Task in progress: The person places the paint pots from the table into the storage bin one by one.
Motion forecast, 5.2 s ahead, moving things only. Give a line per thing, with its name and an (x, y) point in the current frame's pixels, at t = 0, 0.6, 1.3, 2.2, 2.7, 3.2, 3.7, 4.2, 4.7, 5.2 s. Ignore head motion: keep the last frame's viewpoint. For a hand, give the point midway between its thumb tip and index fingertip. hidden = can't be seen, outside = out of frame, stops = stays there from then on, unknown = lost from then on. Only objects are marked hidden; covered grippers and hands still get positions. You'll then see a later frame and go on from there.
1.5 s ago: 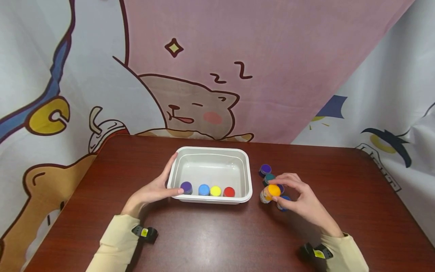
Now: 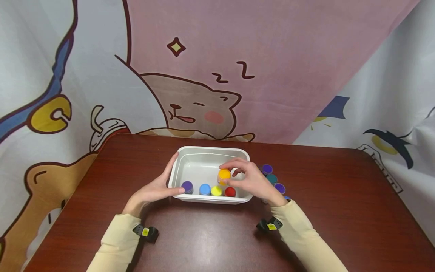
orange paint pot: (224, 176) (200, 179) (194, 174) (190, 177) stops
right hand: (227, 176) (202, 178) (195, 172) (195, 177) (200, 168) (224, 171) (257, 180) (287, 189) (294, 198) (291, 202)

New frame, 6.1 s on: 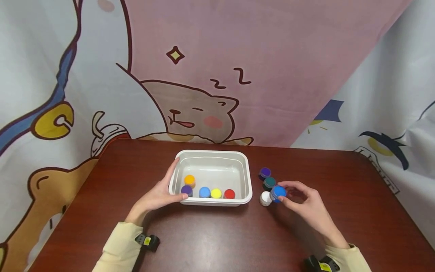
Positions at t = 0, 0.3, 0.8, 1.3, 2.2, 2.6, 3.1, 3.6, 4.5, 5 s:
blue paint pot: (278, 194) (272, 183) (254, 172) (236, 165) (211, 155) (203, 159) (202, 171) (203, 181) stops
right hand: (284, 192) (278, 182) (258, 170) (240, 163) (214, 152) (207, 157) (205, 170) (207, 181) (210, 167) (225, 169)

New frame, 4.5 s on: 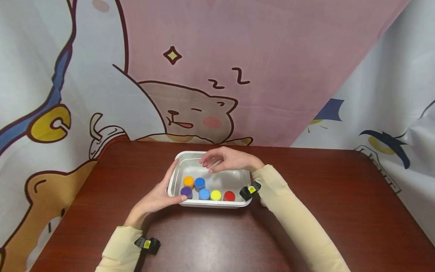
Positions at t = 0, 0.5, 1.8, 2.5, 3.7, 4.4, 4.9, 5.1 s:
purple-lidded paint pot: (279, 194) (279, 194) (279, 194) (277, 193) (274, 185) (258, 183) (235, 182) (226, 180)
right hand: (210, 168) (225, 170) (279, 191) (283, 192) (281, 185) (265, 183) (241, 183) (231, 180)

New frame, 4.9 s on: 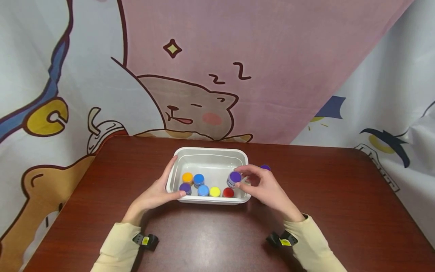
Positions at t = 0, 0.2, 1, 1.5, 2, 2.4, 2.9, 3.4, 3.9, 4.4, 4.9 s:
purple-lidded paint pot: (235, 179) (226, 177) (211, 179) stops
right hand: (240, 180) (231, 177) (215, 180) (215, 177) (220, 170) (233, 164) (256, 162) (271, 171) (274, 186) (269, 196) (268, 195)

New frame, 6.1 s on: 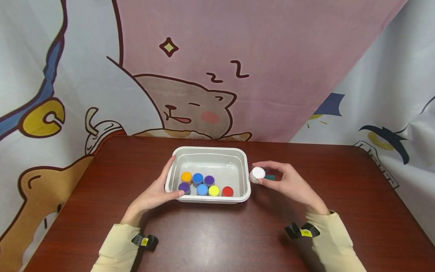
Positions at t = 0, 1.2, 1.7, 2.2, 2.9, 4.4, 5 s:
white paint pot: (257, 175) (223, 174) (219, 178) (219, 178) (220, 182) stops
right hand: (260, 175) (226, 175) (221, 178) (222, 179) (222, 181) (252, 173) (272, 174)

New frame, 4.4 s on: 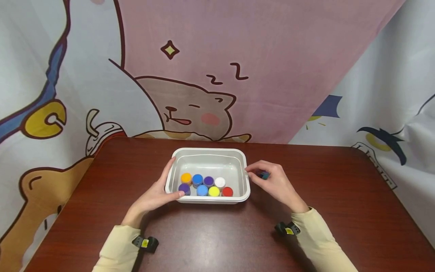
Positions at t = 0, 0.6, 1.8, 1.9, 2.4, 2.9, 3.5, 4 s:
dark teal paint pot: (265, 176) (265, 176) (267, 180) (267, 180) (265, 179) (262, 174) (247, 173) (235, 175)
right hand: (252, 173) (272, 175) (274, 181) (274, 181) (273, 178) (270, 173) (255, 172) (243, 175)

